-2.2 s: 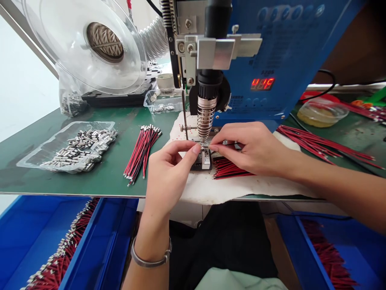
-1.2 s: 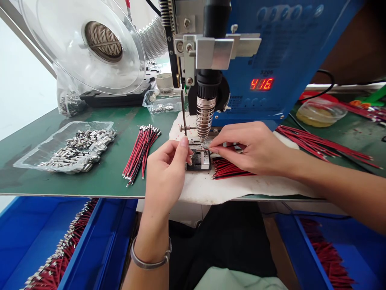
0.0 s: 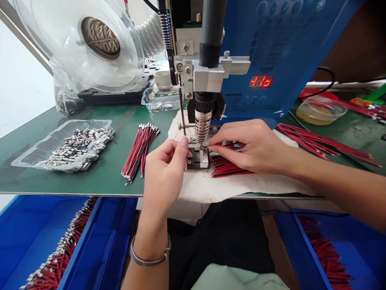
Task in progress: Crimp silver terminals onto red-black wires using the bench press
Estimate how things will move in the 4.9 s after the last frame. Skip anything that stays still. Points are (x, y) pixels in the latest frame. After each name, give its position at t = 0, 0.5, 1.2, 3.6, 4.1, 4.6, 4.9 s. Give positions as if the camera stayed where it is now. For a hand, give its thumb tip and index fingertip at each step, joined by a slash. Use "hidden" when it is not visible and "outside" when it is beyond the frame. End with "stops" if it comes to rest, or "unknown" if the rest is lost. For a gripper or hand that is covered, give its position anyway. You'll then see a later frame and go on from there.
small silver terminal: hidden hidden hidden hidden hidden (115, 128) (167, 134)
left hand: (188, 139)/(188, 160) (188, 139)/(188, 161) (182, 136)/(186, 157) (95, 142)/(87, 146) (101, 142)/(95, 148) (124, 126)/(122, 123) (171, 138)/(168, 133)
right hand: (214, 148)/(210, 152) (217, 149)/(212, 152) (217, 147)/(212, 153) (228, 156)/(226, 161) (227, 156)/(224, 163) (226, 153)/(224, 157) (226, 154)/(222, 158)

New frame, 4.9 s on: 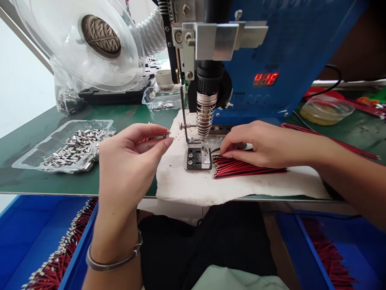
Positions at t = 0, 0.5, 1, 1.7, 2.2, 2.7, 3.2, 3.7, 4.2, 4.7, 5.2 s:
small silver terminal: (168, 135) (194, 141) (200, 145) (200, 146) stops
left hand: (172, 139)/(169, 133) (196, 144)/(191, 143) (199, 146)/(196, 144) (199, 144)/(197, 147) (199, 146)/(197, 147) (199, 146)/(197, 148) (200, 146)/(197, 147) (199, 146)/(197, 148) (198, 146)/(197, 147) (199, 145)/(197, 148) (200, 149)/(198, 150)
right hand: (229, 155)/(224, 159) (227, 157)/(226, 163) (222, 151)/(216, 155) (214, 147)/(215, 150) (213, 146)/(214, 149) (211, 148)/(214, 151) (212, 148)/(213, 151) (212, 147)/(214, 151) (211, 147)/(214, 151) (212, 149)/(212, 152) (216, 148)/(213, 154)

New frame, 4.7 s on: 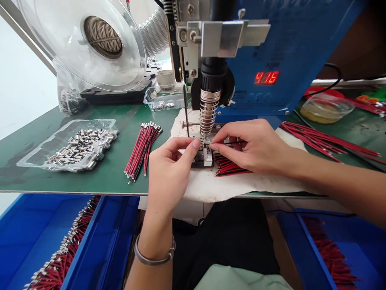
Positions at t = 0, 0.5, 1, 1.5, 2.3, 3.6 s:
red-black wire: (230, 143) (231, 142) (232, 142) (232, 142) (233, 142) (234, 151)
left hand: (201, 142)/(199, 146) (202, 146)/(200, 147) (202, 145)/(199, 148) (196, 138)/(196, 150) (195, 136)/(194, 155) (192, 147)/(199, 162)
right hand: (215, 146)/(214, 149) (218, 145)/(216, 151) (217, 146)/(215, 151) (218, 146)/(215, 150) (218, 146)/(215, 152) (223, 148)/(226, 154)

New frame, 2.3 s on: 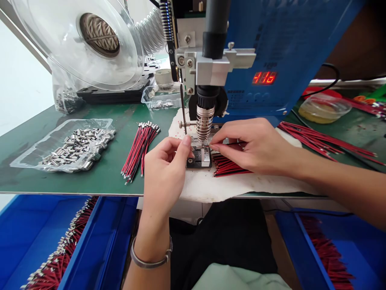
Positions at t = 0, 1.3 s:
red-black wire: (230, 143) (231, 152)
left hand: (192, 136)/(191, 156) (189, 148)/(196, 162)
right hand: (215, 147)/(212, 153) (220, 149)/(223, 155)

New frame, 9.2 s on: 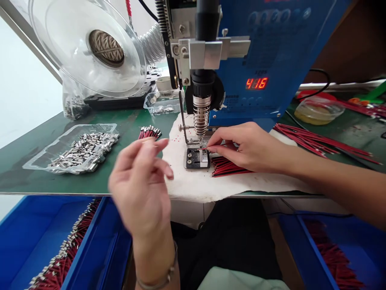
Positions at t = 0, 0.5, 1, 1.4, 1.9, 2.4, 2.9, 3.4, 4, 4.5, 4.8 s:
small silver terminal: hidden (186, 137) (197, 143) stops
left hand: (162, 142)/(163, 141) (189, 136)/(186, 136) (196, 143)/(195, 142) (197, 144)/(195, 143) stops

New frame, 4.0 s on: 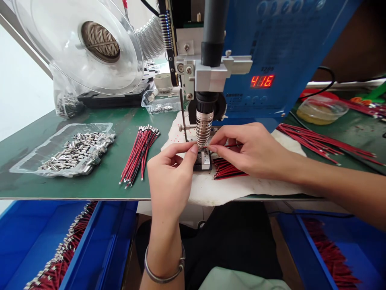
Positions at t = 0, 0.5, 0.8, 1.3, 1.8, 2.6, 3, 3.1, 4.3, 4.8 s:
left hand: (199, 147)/(197, 147) (199, 146)/(198, 147) (199, 146)/(197, 146) (200, 145)/(198, 149) (201, 146)/(199, 149) (194, 138)/(191, 154) (195, 138)/(191, 160) (193, 138)/(191, 161) (193, 140)/(191, 161) (194, 151)/(197, 171)

